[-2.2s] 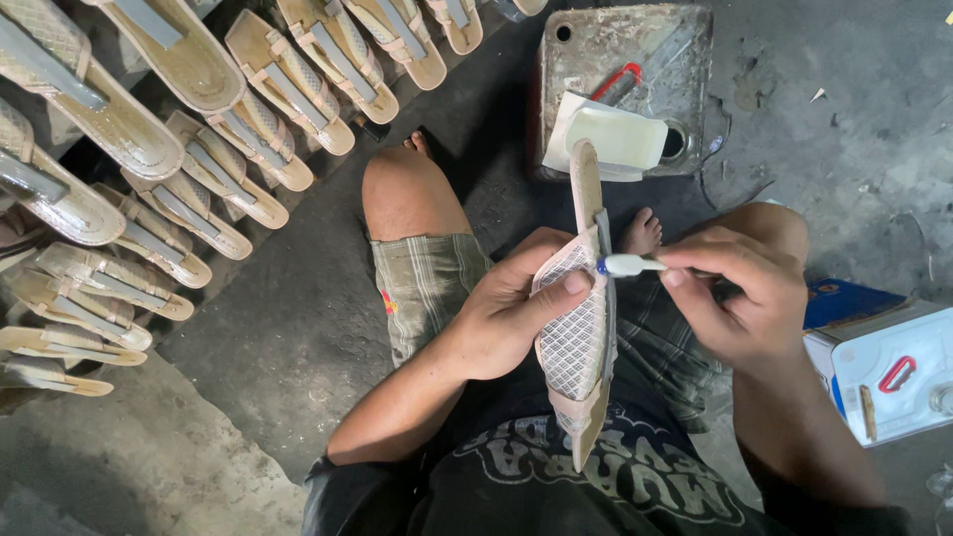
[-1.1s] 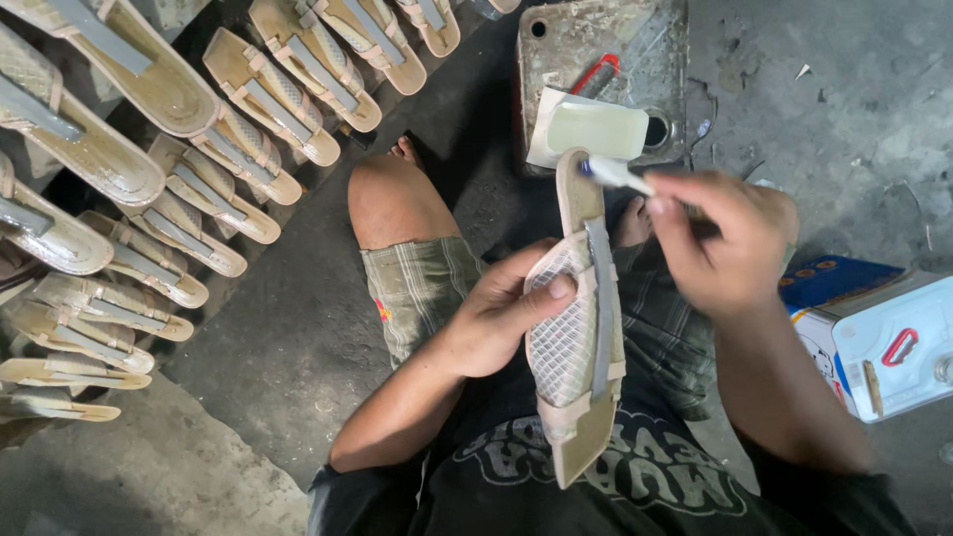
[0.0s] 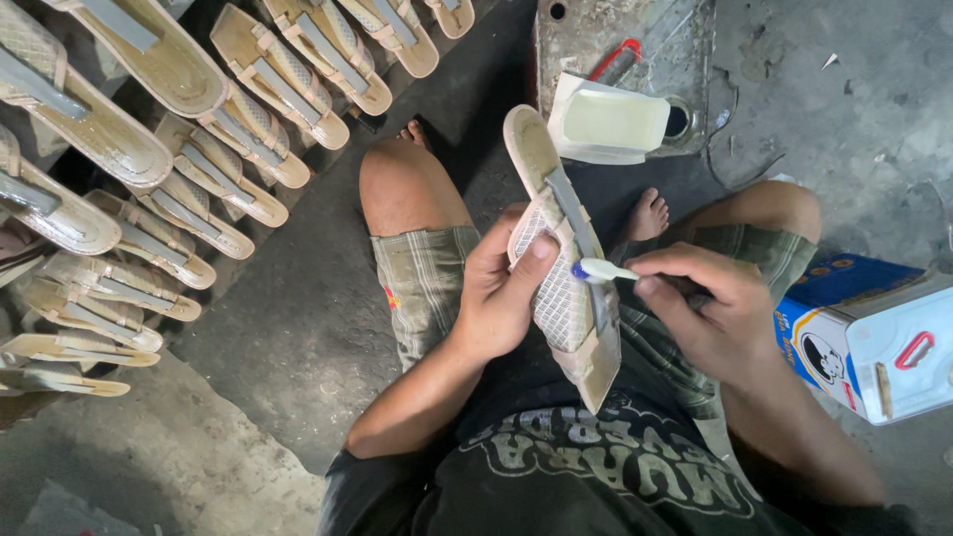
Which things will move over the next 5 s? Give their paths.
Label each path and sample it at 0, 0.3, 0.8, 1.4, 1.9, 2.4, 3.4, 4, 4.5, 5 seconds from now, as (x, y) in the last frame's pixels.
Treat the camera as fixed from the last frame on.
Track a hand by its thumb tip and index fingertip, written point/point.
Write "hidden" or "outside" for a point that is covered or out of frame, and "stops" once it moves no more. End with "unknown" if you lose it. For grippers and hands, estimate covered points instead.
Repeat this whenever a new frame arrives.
beige mesh-strap sandal with gray strip: (567, 262) (564, 264) (559, 266) (544, 251) (544, 253) (538, 233) (541, 248) (552, 236) (646, 214) (668, 234)
white and blue toothbrush: (655, 280) (659, 278) (662, 289) (648, 323) (685, 129) (650, 283) (633, 315) (649, 211) (740, 199) (800, 143)
left hand: (545, 246)/(561, 227) (553, 253)/(568, 229) (553, 256)/(569, 240) (533, 235)/(551, 223) (515, 213)/(535, 201) (523, 198)/(535, 182) (539, 207)/(550, 189) (490, 212)/(510, 162) (604, 317)/(579, 241) (608, 277)/(660, 148)
right hand: (642, 283)/(637, 268) (639, 278)/(644, 267) (644, 289)/(648, 278) (636, 326)/(642, 312) (654, 132)/(655, 125) (636, 286)/(630, 268) (617, 313)/(618, 303) (628, 224)/(612, 210) (750, 205)/(713, 172) (763, 193)/(753, 138)

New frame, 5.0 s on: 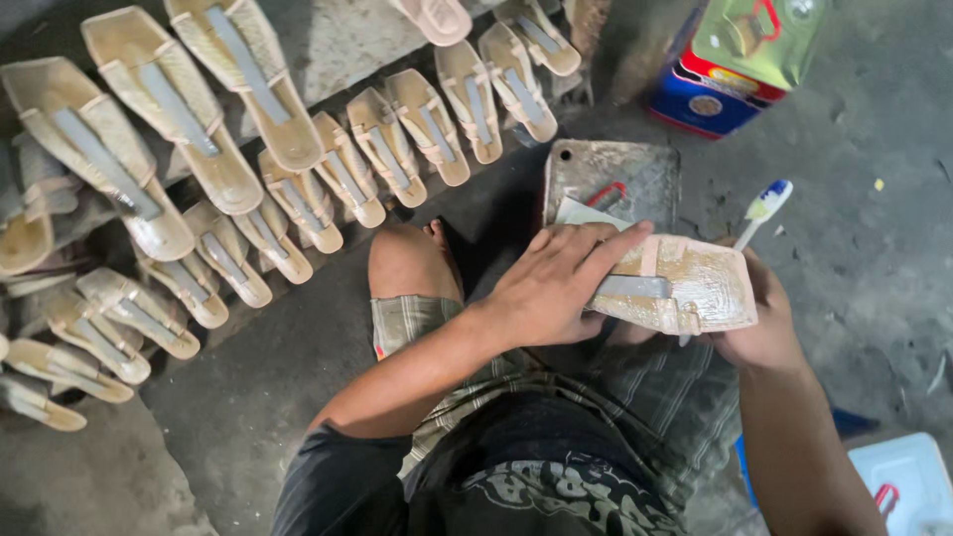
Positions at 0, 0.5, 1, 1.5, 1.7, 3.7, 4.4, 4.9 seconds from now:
beige mesh-strap sandal with gray strip: (643, 280) (260, 83) (230, 49) (240, 57) (242, 64) (510, 46) stops
left hand: (597, 324)/(640, 222) (343, 95)/(203, 76) (305, 79)/(171, 62) (312, 87)/(176, 65) (312, 87)/(175, 67) outside unknown
right hand: (711, 283)/(704, 248) (698, 243)/(711, 256) (699, 253)/(715, 262) (704, 247)/(720, 257) (708, 248)/(723, 257) (703, 243)/(715, 259) stops

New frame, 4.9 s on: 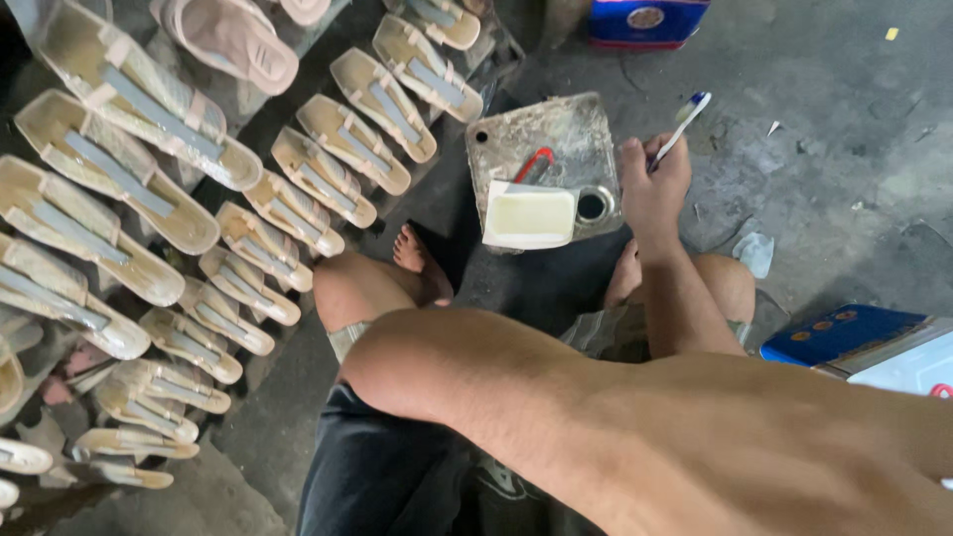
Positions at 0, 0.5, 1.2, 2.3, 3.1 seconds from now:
white and blue toothbrush: (669, 143) (665, 144) (725, 209) (635, 336) (597, 331)
left hand: outside outside (539, 322)/(543, 301) (549, 351)/(550, 307) (536, 365)/(541, 325)
right hand: (633, 138)/(650, 150) (627, 135)/(643, 146) (685, 203)/(695, 222) (587, 346)/(619, 348) (568, 337)/(583, 336)

